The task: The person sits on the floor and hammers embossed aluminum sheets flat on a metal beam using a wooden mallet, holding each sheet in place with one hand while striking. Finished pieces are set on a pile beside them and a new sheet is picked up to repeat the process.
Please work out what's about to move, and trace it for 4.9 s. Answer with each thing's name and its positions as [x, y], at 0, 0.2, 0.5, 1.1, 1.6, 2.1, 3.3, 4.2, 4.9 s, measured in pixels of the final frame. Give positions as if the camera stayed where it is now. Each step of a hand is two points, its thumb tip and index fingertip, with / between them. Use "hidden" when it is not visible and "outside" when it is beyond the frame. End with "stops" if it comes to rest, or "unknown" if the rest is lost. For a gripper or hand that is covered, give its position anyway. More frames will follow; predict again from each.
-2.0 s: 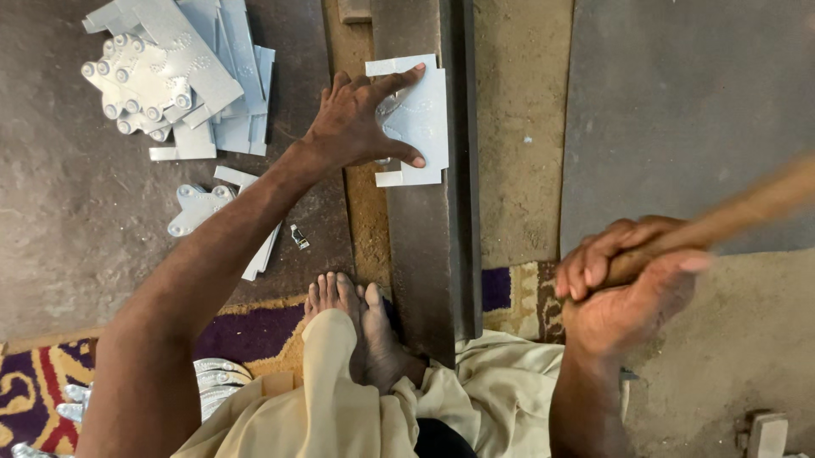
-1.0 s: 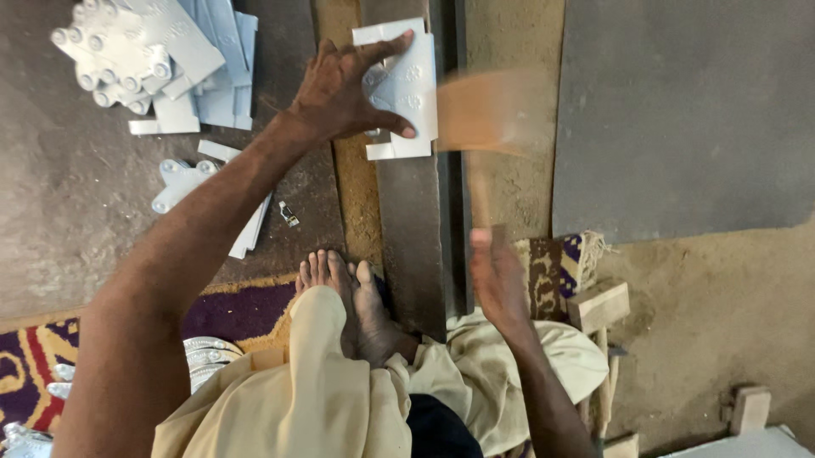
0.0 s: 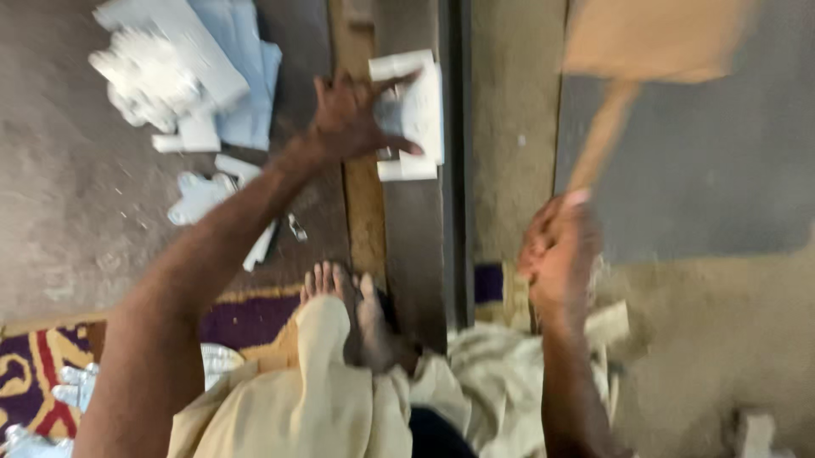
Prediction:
wooden mallet: [637, 61] [796, 164] [757, 128] [517, 102] [520, 108] [524, 104] [596, 154] [516, 103] [521, 165]
embossed aluminum sheet: [411, 116] [418, 108] [419, 106] [412, 111] [413, 104] [419, 110] [417, 112] [407, 119] [397, 127]
left hand: [416, 159]/[413, 63] [419, 159]/[418, 67] [423, 159]/[423, 66] [416, 155]/[414, 59] [420, 151]/[419, 52] [423, 156]/[420, 63] [423, 154]/[419, 64] [414, 166]/[412, 81] [411, 161]/[401, 86]
right hand: [584, 196]/[555, 217] [625, 252]/[585, 245] [628, 249]/[582, 255] [550, 191]/[522, 216] [496, 205]/[482, 232] [519, 218]/[497, 233] [569, 253]/[536, 260] [500, 210]/[488, 237] [518, 243]/[492, 255]

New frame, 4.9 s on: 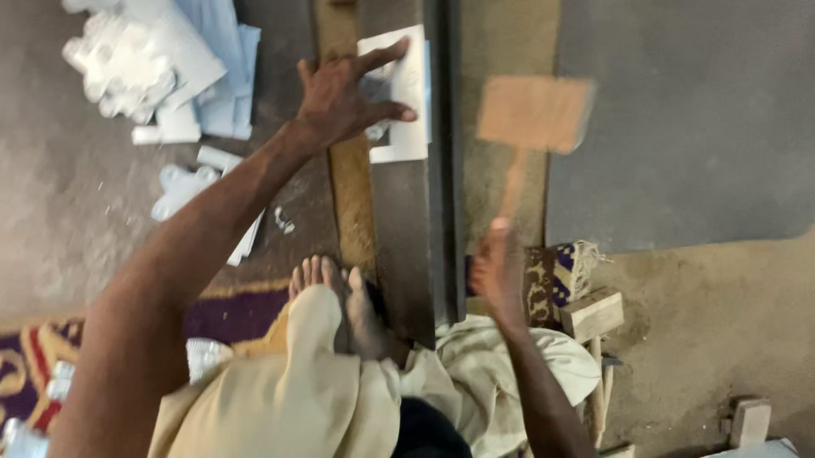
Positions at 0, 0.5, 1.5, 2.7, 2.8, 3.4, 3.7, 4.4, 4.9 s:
wooden mallet: [530, 131] [688, 87] [526, 126] [535, 165] [532, 172] [536, 166] stops
embossed aluminum sheet: [397, 94] [402, 98] [420, 97] [357, 33] [294, 24] [188, 37] stops
embossed aluminum sheet: [197, 188] [197, 188] [197, 188] [197, 188] [197, 188] [249, 184] [242, 186] [285, 134] [415, 75]
left hand: [413, 130]/[402, 49] [414, 132]/[405, 53] [428, 128]/[419, 44] [343, 51]/[323, 22] [279, 60]/[248, 34] [276, 205]/[173, 127] [267, 219]/[154, 150] [264, 123]/[250, 112] [392, 57]/[368, 14]
right hand: [525, 215]/[497, 229] [603, 211]/[561, 222] [548, 225]/[522, 252] [512, 235]/[507, 262] [503, 240]/[501, 266] [505, 238]/[503, 256] [502, 235]/[500, 252] [502, 234]/[504, 253] [502, 233]/[499, 247]

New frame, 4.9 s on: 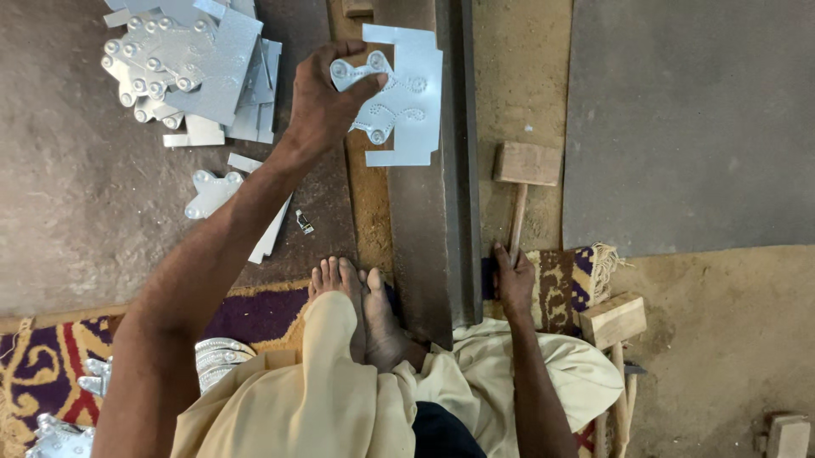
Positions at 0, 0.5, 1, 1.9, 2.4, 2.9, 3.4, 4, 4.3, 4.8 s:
wooden mallet: [526, 176] [524, 176] [540, 123] [798, 190] [656, 70] [648, 111] [803, 51] [488, 135] [770, 194] [496, 94]
embossed aluminum sheet: [397, 98] [396, 119] [411, 109] [406, 110] stops
left hand: [380, 81]/[356, 43] [385, 89]/[372, 46] [414, 162]/[408, 65] stops
right hand: [498, 246]/[496, 259] [504, 240]/[498, 254] [525, 206]/[504, 230] [635, 205]/[582, 196] [600, 234]/[560, 240] [569, 244]/[541, 258] [617, 208]/[572, 212] [542, 235]/[518, 257] [579, 248]/[547, 263] [517, 195]/[496, 220]

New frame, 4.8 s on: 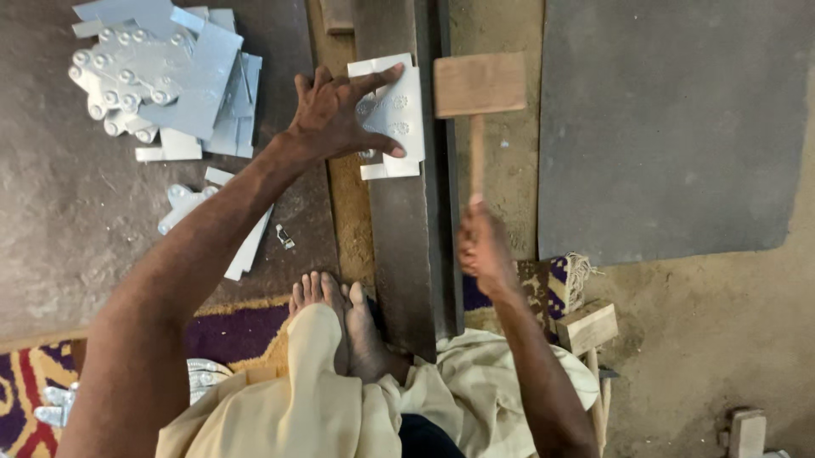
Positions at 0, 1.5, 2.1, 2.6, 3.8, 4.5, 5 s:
wooden mallet: [479, 102] [661, 111] [751, 78] [685, 118] [753, 233] [524, 87] [663, 57]
left hand: [395, 166]/[393, 74] [396, 158]/[392, 67] [394, 155]/[389, 70] [396, 154]/[392, 71] [398, 146]/[390, 70] [396, 143]/[387, 64] [396, 138]/[389, 61]
right hand: [500, 200]/[480, 224] [524, 210]/[501, 223] [633, 268]/[574, 262] [572, 260]/[538, 270] [668, 273]/[607, 249] [524, 197]/[501, 227] [586, 193]/[547, 203]

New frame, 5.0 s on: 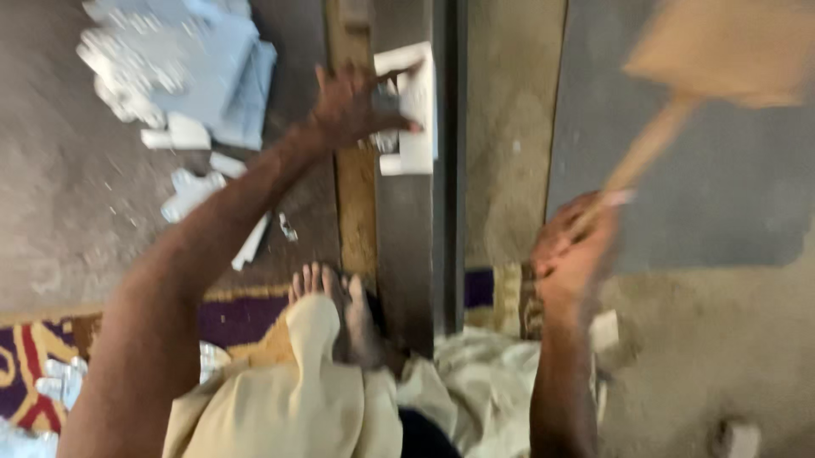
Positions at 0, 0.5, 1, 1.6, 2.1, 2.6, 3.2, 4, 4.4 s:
wooden mallet: [703, 74] [780, 176] [714, 151] [581, 98] [513, 194] [510, 201] stops
embossed aluminum sheet: [409, 108] [409, 105] [409, 106] [407, 105] [398, 88] [175, 53] [174, 61] stops
embossed aluminum sheet: [204, 192] [204, 192] [204, 192] [204, 192] [204, 192] [204, 192] [217, 209] [378, 126] [402, 116]
left hand: [417, 136]/[415, 58] [417, 141]/[415, 64] [420, 135]/[414, 56] [418, 132]/[414, 56] [382, 80]/[361, 3] [165, 106]/[167, 41] [260, 236]/[163, 164] [363, 91]/[337, 42] [386, 94]/[350, 34]
right hand: [609, 207]/[568, 214] [611, 260]/[568, 259] [592, 221]/[546, 226] [531, 196]/[502, 222] [495, 264]/[486, 292] [481, 268]/[480, 287] stops

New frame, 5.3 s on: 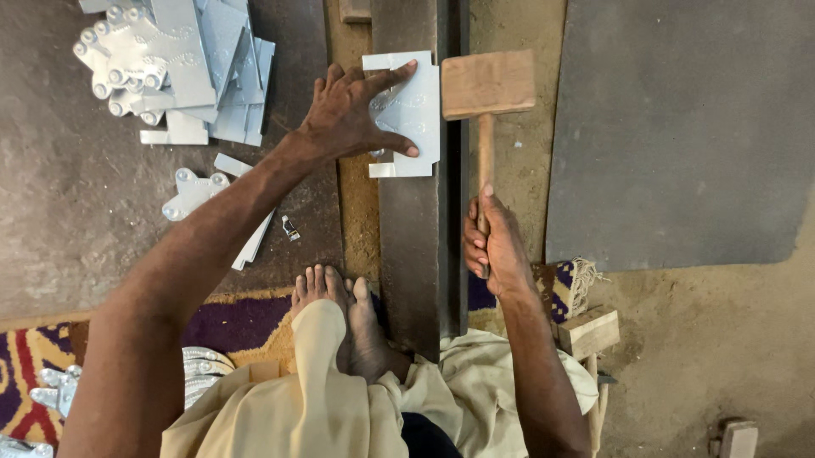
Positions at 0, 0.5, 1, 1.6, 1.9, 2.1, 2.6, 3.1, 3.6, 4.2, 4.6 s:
wooden mallet: [488, 102] [784, 193] [522, 118] [582, 143] [481, 122] [664, 80] [809, 167] [761, 217] [503, 113] [503, 122] [549, 96]
right hand: [492, 188]/[474, 217] [668, 253]/[603, 229] [514, 225]/[492, 246] [540, 257]/[515, 276] [511, 221]/[499, 237] [566, 216]/[535, 231] [657, 252]/[601, 250] [577, 258]/[536, 254] [511, 205]/[489, 229] [477, 216]/[468, 243] [509, 219]/[496, 231]

